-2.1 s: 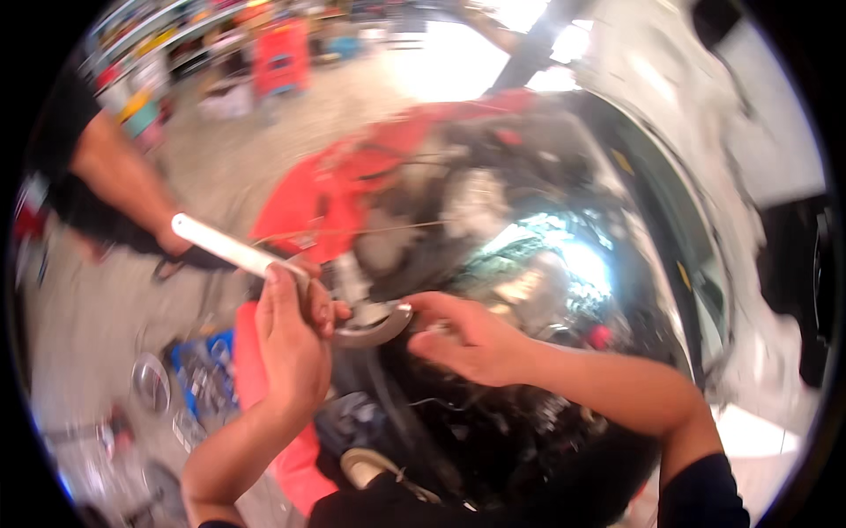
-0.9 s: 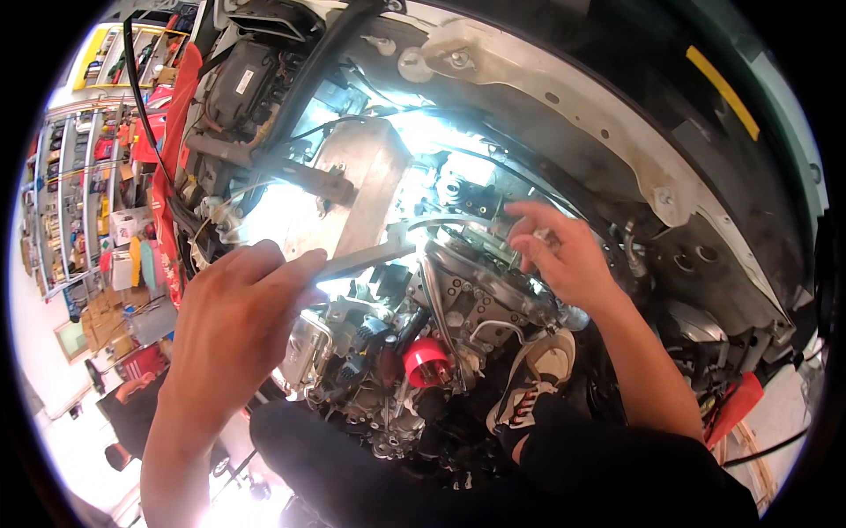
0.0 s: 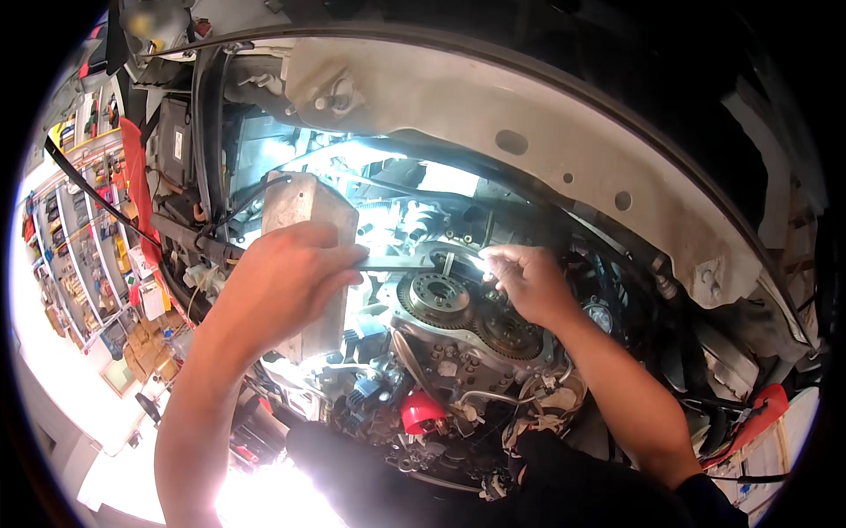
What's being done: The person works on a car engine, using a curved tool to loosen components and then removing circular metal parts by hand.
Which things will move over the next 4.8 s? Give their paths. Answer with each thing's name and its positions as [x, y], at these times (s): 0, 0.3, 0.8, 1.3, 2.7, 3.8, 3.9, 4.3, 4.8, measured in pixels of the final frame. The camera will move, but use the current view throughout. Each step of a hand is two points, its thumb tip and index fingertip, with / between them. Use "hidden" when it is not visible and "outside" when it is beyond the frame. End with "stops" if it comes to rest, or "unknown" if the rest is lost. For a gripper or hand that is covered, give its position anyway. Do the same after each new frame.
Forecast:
curved metal hook spanner: [403, 268] [406, 269] [412, 264] [417, 262] [401, 303] [343, 341] [292, 342] [273, 330] [275, 331]
metal work lamp with bracket arm: [307, 253] [307, 253] [307, 253] [307, 253] [307, 253] [307, 253] [307, 253] [307, 253] [351, 232]
left hand: [351, 280]/[357, 256] [355, 281]/[361, 258] [363, 273]/[366, 257] [372, 271]/[375, 258] [355, 316]/[356, 305] [299, 367]/[294, 344] [266, 370]/[253, 354] [277, 357]/[275, 350] [277, 353]/[273, 345]
right hand: [489, 260]/[484, 258] [491, 261]/[484, 256] [498, 250]/[489, 254] [495, 252]/[490, 260] [498, 229]/[516, 218] [484, 234]/[515, 205] [484, 242]/[507, 193] [229, 248]/[223, 224] [188, 226]/[193, 194]

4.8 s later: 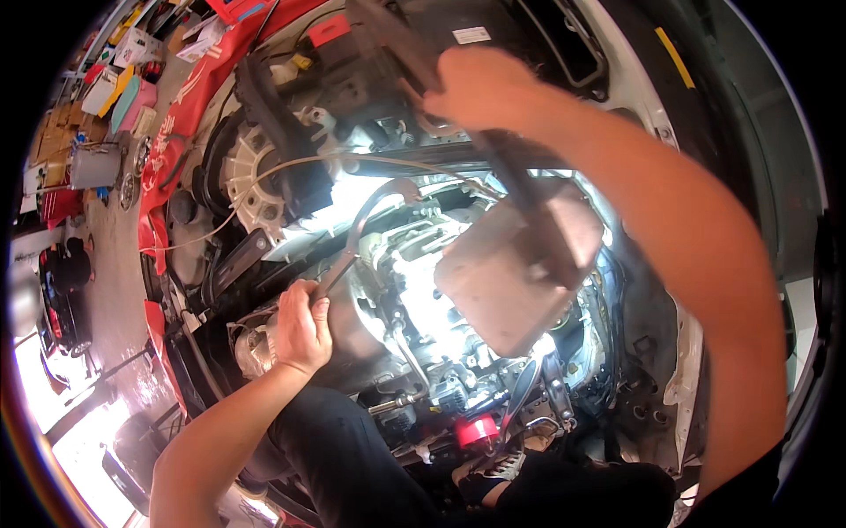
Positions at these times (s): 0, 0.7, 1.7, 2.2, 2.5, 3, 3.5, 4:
curved metal hook spanner: [334, 273] [356, 288] [327, 285] [317, 267] [288, 276] [191, 398] [203, 383] [580, 325]
metal work lamp with bracket arm: [520, 268] [601, 280] [564, 280] [524, 245] [531, 255] stops
small metal pin: hidden hidden hidden hidden hidden [576, 388] [594, 394] hidden
left hand: [321, 298]/[312, 284] [337, 313]/[327, 300] [317, 310]/[313, 297] [305, 293]/[300, 280] [269, 305]/[263, 298] [179, 440]/[169, 432] [190, 451]/[185, 444] [559, 316]/[563, 308]
right hand: [432, 107]/[461, 96] [483, 93]/[512, 80] [466, 120]/[480, 108] [539, 61]/[560, 73] [663, 347]/[656, 340] [571, 381]/[566, 375] [580, 384]/[576, 377] [577, 359]/[562, 350]

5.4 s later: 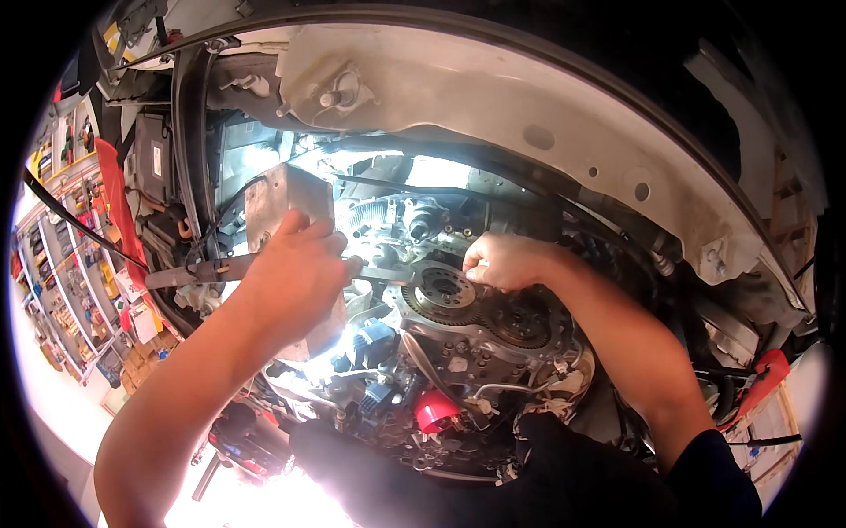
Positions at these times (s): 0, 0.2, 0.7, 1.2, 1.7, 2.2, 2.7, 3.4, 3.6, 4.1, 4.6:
curved metal hook spanner: [386, 275] [386, 274] [385, 275] [387, 277] [389, 275] [397, 263] [395, 281] [403, 276] stops
left hand: [330, 279]/[348, 267] [332, 281]/[350, 267] [335, 289]/[338, 274] [336, 299]/[334, 285] [335, 299]/[329, 293] [338, 276]/[343, 263] [365, 304]/[347, 297] [368, 285]/[352, 282] [373, 281]/[363, 271] [373, 280]/[361, 273] [352, 298]/[356, 282]
right hand: [473, 276]/[475, 283] [476, 275]/[468, 281] [466, 276]/[452, 279] [471, 277]/[454, 279] [465, 273]/[458, 275] [466, 264]/[460, 268] [473, 248]/[473, 257] [478, 272]/[477, 283] [479, 269]/[483, 284] [481, 265]/[490, 282] [489, 251]/[497, 261]

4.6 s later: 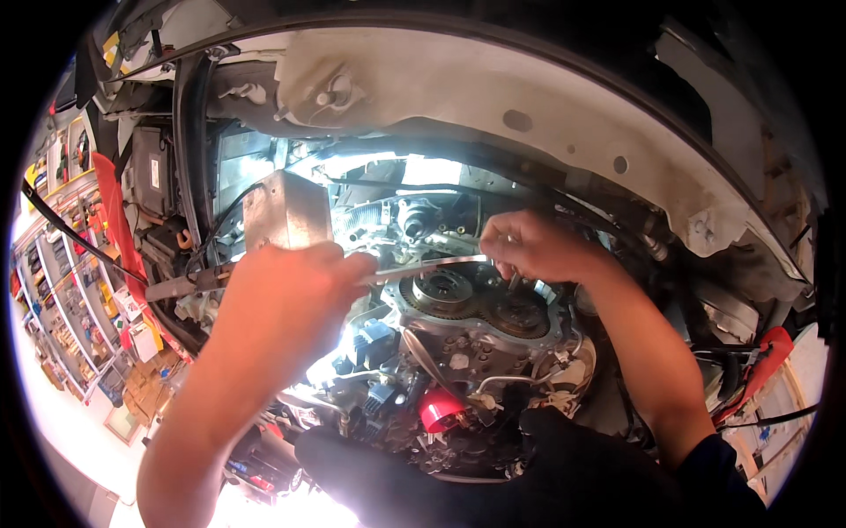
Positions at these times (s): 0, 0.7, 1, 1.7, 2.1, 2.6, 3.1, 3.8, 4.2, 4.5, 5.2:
curved metal hook spanner: [403, 272] [574, 339] [625, 337] [550, 316] [548, 313] [553, 310] [555, 312] [548, 314] [563, 310] [566, 324] [557, 338]
left hand: [351, 292]/[354, 276] [555, 413]/[553, 394] [523, 249]/[499, 237] [514, 270]/[513, 263] [510, 278]/[515, 267] [513, 274]/[519, 264] [520, 275]/[522, 262] [514, 276]/[517, 266] [516, 280]/[521, 263] stops
right hand: [483, 244]/[491, 254] [558, 362]/[548, 375] [618, 355]/[623, 357] [567, 324]/[564, 314] [560, 324]/[559, 314] [562, 318]/[561, 314] [556, 314]/[560, 317] [552, 324]/[542, 316] [578, 319]/[580, 314] [580, 337]/[585, 337] [569, 355]/[560, 330]

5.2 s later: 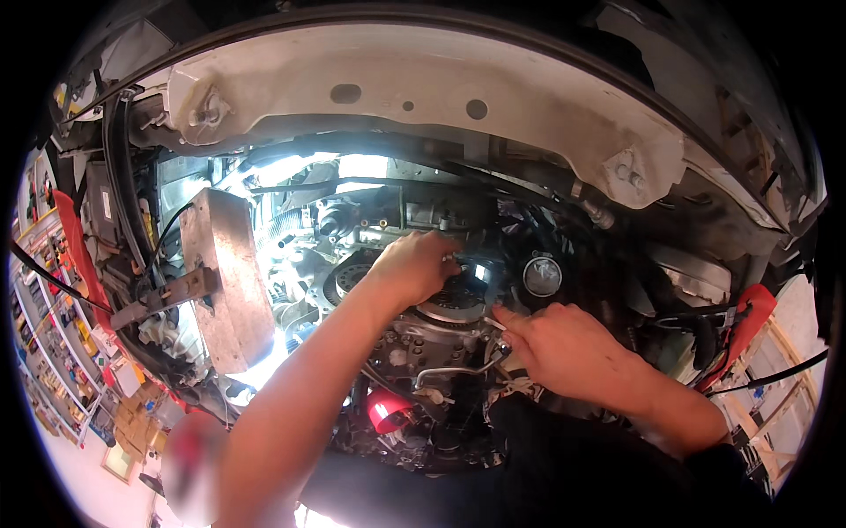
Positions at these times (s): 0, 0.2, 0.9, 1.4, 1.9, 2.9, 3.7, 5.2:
curved metal hook spanner: [494, 322] [499, 316] [512, 298] [559, 298] [498, 305] [498, 306] [496, 304] [497, 280]
left hand: [451, 267]/[460, 250] [452, 264]/[457, 246] [452, 261]/[460, 248] [453, 250]/[455, 241] [452, 233]/[456, 226] [445, 279]/[449, 269] [448, 276]/[451, 271] [449, 245]/[441, 249]
right hand: [510, 339]/[499, 313] [517, 332]/[502, 305] [535, 318]/[518, 287] [570, 311]/[572, 321] [508, 310]/[521, 324] [512, 309]/[502, 299] [513, 308]/[490, 294] [510, 289]/[502, 277]

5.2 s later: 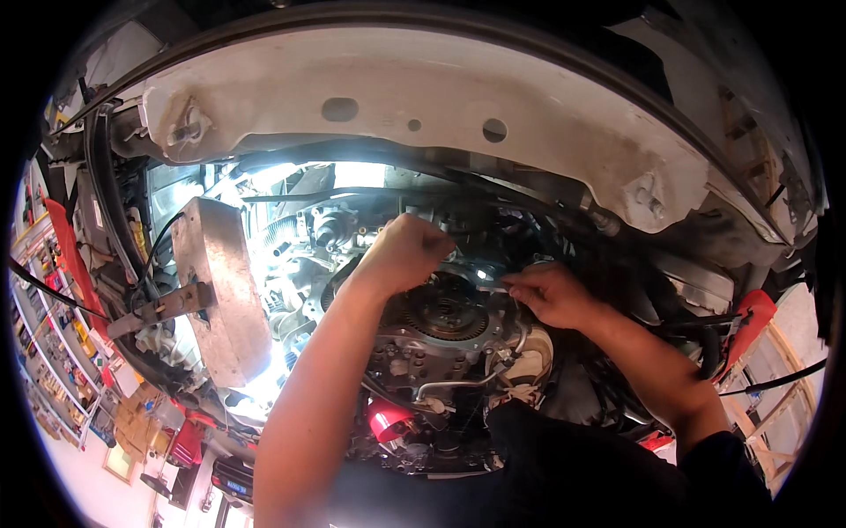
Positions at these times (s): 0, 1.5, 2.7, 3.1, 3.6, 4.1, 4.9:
curved metal hook spanner: [497, 285] [494, 300] [501, 299] [498, 298] [502, 296] [507, 277] [509, 307]
left hand: [447, 250]/[439, 254] [412, 307]/[414, 296] [416, 310]/[412, 299] [414, 313]/[409, 303] [414, 311]/[409, 303] [418, 286]/[412, 263] [409, 288]/[412, 278]
right hand: [510, 295]/[502, 282] [508, 305]/[496, 291] [515, 299]/[526, 290] [514, 274]/[523, 286] [518, 271]/[523, 283] [522, 265]/[537, 279] [530, 320]/[534, 306]

